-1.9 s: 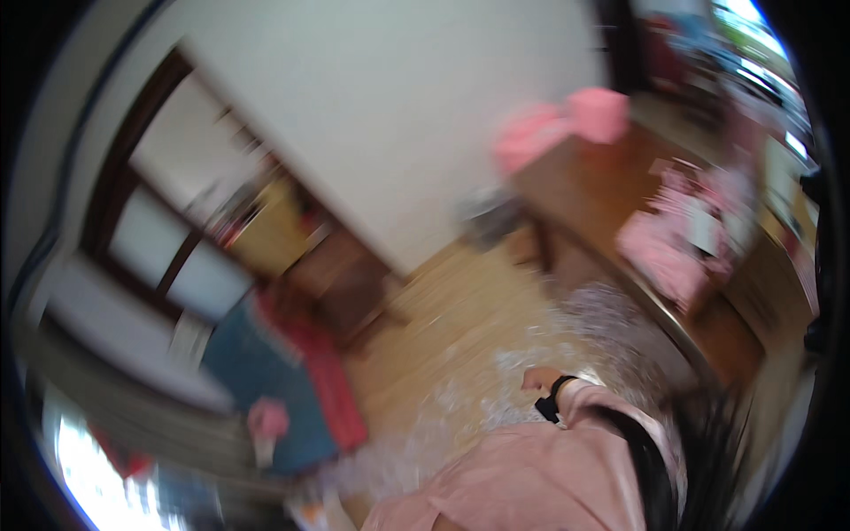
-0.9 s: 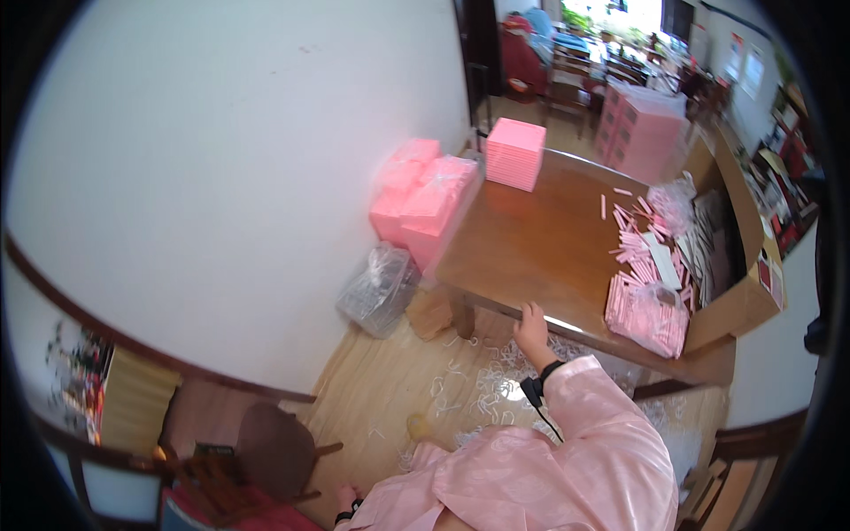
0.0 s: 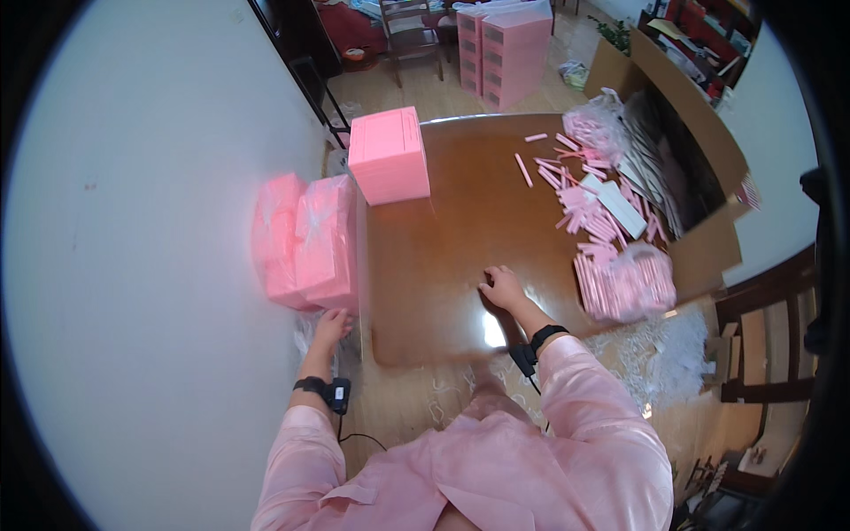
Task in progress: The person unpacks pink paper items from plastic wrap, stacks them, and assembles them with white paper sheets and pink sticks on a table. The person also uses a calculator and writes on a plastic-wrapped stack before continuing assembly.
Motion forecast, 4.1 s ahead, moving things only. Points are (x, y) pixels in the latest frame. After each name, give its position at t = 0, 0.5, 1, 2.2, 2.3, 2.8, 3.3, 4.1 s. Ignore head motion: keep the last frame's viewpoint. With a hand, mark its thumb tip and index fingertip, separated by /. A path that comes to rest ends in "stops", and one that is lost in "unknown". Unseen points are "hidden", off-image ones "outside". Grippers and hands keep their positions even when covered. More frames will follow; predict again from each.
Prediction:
stack of pink plastic trays: (390, 165) (387, 169) (412, 205) (463, 287) stops
pink plastic tray: (385, 134) (383, 143) (408, 180) (459, 269) stops
white-backed printed eyelash card: (620, 208) (620, 208) (620, 208) (620, 208) (620, 208) (620, 208) (620, 213) (613, 242)
left hand: (345, 310)/(349, 314) (371, 221)/(358, 204) (401, 269)/(391, 243) (514, 250)/(508, 242) (565, 259)/(559, 250) (614, 274)/(606, 279) (576, 242)/(575, 245) (587, 218)/(592, 203)
right hand: (481, 285)/(487, 271) (419, 216)/(431, 192) (447, 258)/(455, 227) (635, 243)/(639, 242) (643, 260)/(645, 262) (644, 256)/(641, 260) (626, 237)/(633, 241) (628, 275)/(625, 281)

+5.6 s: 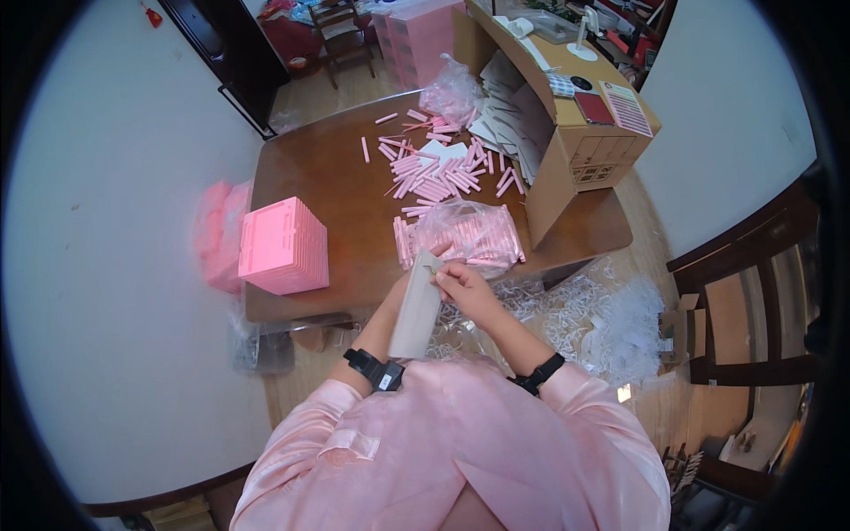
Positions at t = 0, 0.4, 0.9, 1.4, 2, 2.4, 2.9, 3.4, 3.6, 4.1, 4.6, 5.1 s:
white-backed printed eyelash card: (417, 305) (419, 300) (422, 298) (417, 288) (407, 286) (384, 292) (377, 301) (384, 315) (390, 314) (402, 307) (399, 299) (378, 291)
dark metal tweezers: (433, 271) (444, 256) (443, 249) (433, 264) (421, 283) (452, 262) (422, 249) (422, 262) (426, 261) (436, 254) (434, 271) (404, 236)
left hand: (428, 260)/(445, 243) (424, 243)/(440, 234) (419, 249)/(432, 227) (395, 245)/(417, 225) (374, 248)/(404, 222) (342, 255)/(383, 224) (335, 266)/(373, 230) (348, 283)/(382, 246) (353, 283)/(386, 241) (364, 276)/(403, 237) (350, 264)/(385, 231) (336, 258)/(374, 222)
right hand: (438, 276)/(433, 283) (427, 261)/(432, 263) (422, 268)/(431, 255) (413, 247)/(415, 257) (427, 289)/(435, 297) (447, 270)/(457, 272) (411, 248)/(418, 248) (415, 263)/(422, 263) (419, 262)/(426, 263) (430, 253)/(436, 253) (429, 273)/(438, 275) (395, 245)/(395, 219)

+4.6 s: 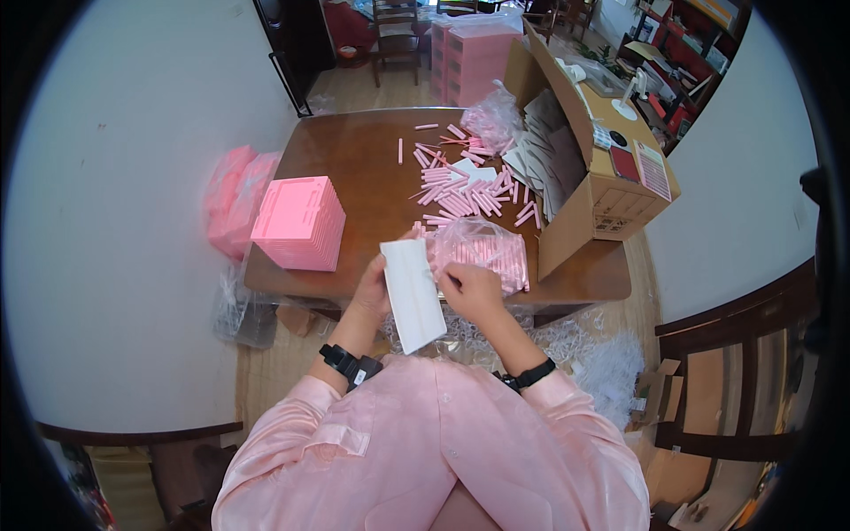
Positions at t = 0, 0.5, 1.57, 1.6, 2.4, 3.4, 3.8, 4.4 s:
stack of pink plastic trays: (300, 227) (300, 227) (300, 227) (300, 227) (337, 207) (320, 206) (320, 204) (317, 199)
pink plastic tray: (290, 208) (290, 208) (290, 208) (290, 208) (335, 203) (310, 195) (321, 197) (330, 202)
white-backed printed eyelash card: (413, 295) (396, 283) (359, 246) (356, 245) (413, 210) (328, 181) (339, 181) (338, 202)
dark metal tweezers: (448, 277) (429, 238) (386, 232) (383, 231) (451, 187) (367, 171) (359, 145) (353, 171)
left hand: (375, 251)/(412, 229) (364, 241)/(405, 218) (373, 256)/(335, 210) (368, 253)/(330, 209) (302, 213)/(293, 215) (277, 193)/(282, 185) (280, 217)/(280, 213) (309, 226)/(301, 217)
right hand: (444, 279)/(451, 283) (419, 244)/(424, 220) (377, 245)/(383, 247) (374, 244)/(380, 244) (431, 200)/(435, 199) (348, 176)/(354, 179) (349, 155)/(356, 156) (351, 176)/(359, 168)

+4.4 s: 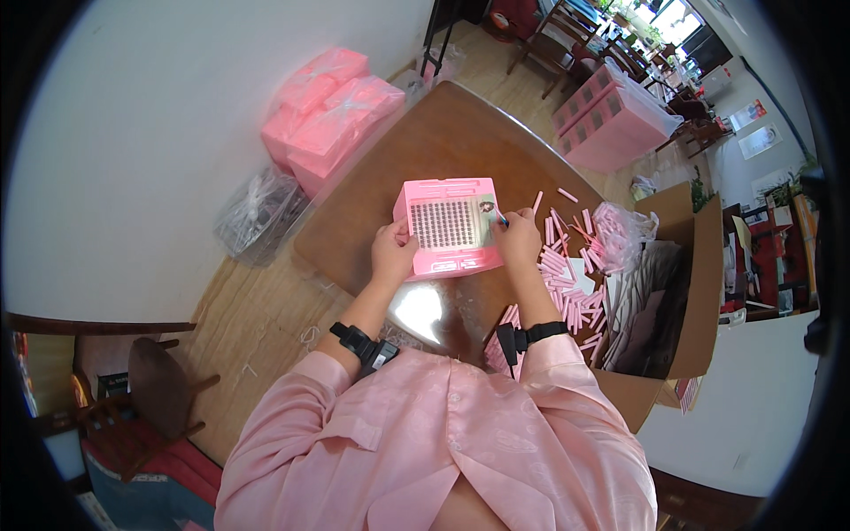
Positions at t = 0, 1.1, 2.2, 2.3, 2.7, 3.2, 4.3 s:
pink plastic tray: (450, 226) (400, 183) (342, 233) stops
white-backed printed eyelash card: (453, 223) (402, 182) (345, 234) stops
white-backed printed eyelash card: (582, 280) (582, 280) (583, 288) (596, 275) (557, 263) (509, 280) (501, 290)
dark metal tweezers: (501, 219) (507, 217) (603, 275) (620, 278) (594, 269) (536, 252) (522, 261)
left hand: (414, 238)/(409, 219) (354, 203)/(352, 188) (362, 226)/(339, 204) (412, 212)/(397, 184) (576, 243)/(587, 208) (512, 234)/(542, 227) (497, 250)/(530, 237)
right hand: (496, 224)/(508, 220) (497, 207)/(498, 205) (604, 282)/(605, 279) (620, 284)/(622, 281) (576, 290)/(574, 294) (541, 260)/(539, 259) (523, 264)/(518, 268)

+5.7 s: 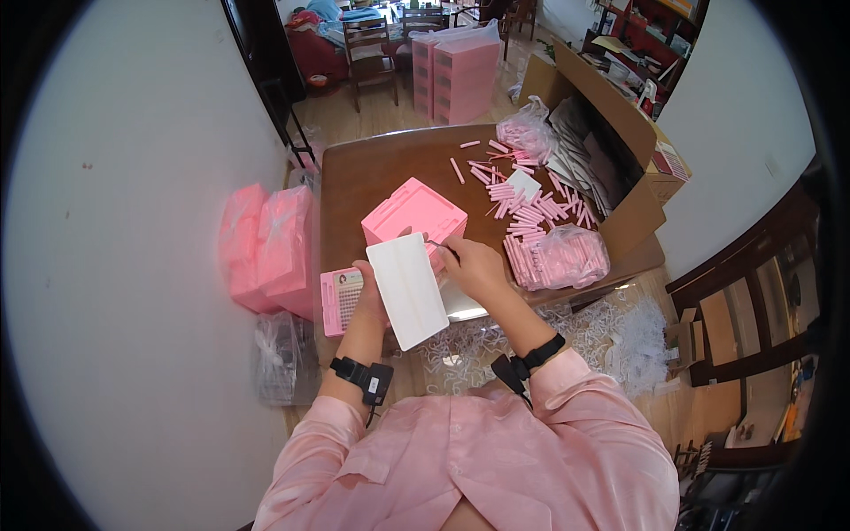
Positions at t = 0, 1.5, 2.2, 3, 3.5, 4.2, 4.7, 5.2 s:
stack of pink plastic trays: (414, 219) (414, 219) (422, 240) (423, 233) stops
pink plastic tray: (414, 215) (414, 215) (417, 233) (420, 235) (412, 241) (418, 241) (417, 240) (352, 204)
white-backed printed eyelash card: (408, 291) (482, 238) (424, 212) (418, 231) (413, 233) (418, 238) (420, 239) (353, 203)
white-backed printed eyelash card: (523, 186) (523, 186) (523, 186) (523, 186) (527, 192) (538, 145) (495, 244) (525, 192)
dark metal tweezers: (444, 248) (530, 257) (449, 175) (451, 205) (547, 194) (571, 147) (526, 231) (546, 202)
left hand: (351, 262)/(407, 231) (511, 262)/(464, 197) (375, 241)/(360, 237) (396, 246)/(376, 236) (377, 241)/(368, 226) (381, 243)/(369, 240) (383, 247)/(383, 247) (342, 217)/(345, 216)
right hand: (445, 252)/(450, 254) (524, 263)/(523, 266) (446, 186)/(450, 185) (445, 209)/(449, 208) (542, 196)/(549, 196) (562, 148)/(566, 151) (524, 233)/(523, 234) (547, 208)/(543, 201)

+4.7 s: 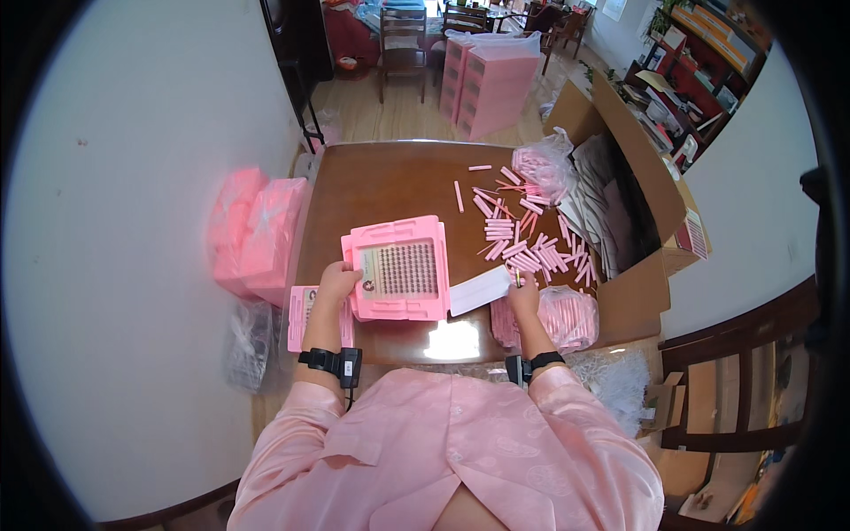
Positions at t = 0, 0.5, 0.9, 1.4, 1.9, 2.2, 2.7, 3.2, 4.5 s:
pink plastic tray: (398, 268) (338, 217) (361, 215) stops
white-backed printed eyelash card: (400, 269) (338, 218) (362, 215) stops
white-backed printed eyelash card: (479, 289) (520, 248) (503, 245) (504, 239) (478, 286) (484, 305) (458, 296) (488, 332) (435, 296)
dark metal tweezers: (518, 279) (543, 259) (547, 264) (559, 268) (509, 271) (492, 261) (514, 335) (486, 291) (489, 354)
left hand: (359, 272)/(360, 271) (323, 231)/(327, 229) (410, 227)/(387, 202) (471, 269)/(434, 191) (447, 260)/(466, 214) (452, 262)/(483, 239) (419, 254)/(458, 231) (466, 287)/(493, 265) (389, 257)/(419, 237)
right hand: (514, 281)/(514, 281) (542, 267)/(540, 257) (540, 264)/(538, 255) (534, 266)/(541, 254) (512, 269)/(506, 276) (492, 268)/(493, 268) (513, 346)/(514, 351) (485, 296)/(481, 298) (505, 363)/(506, 361)

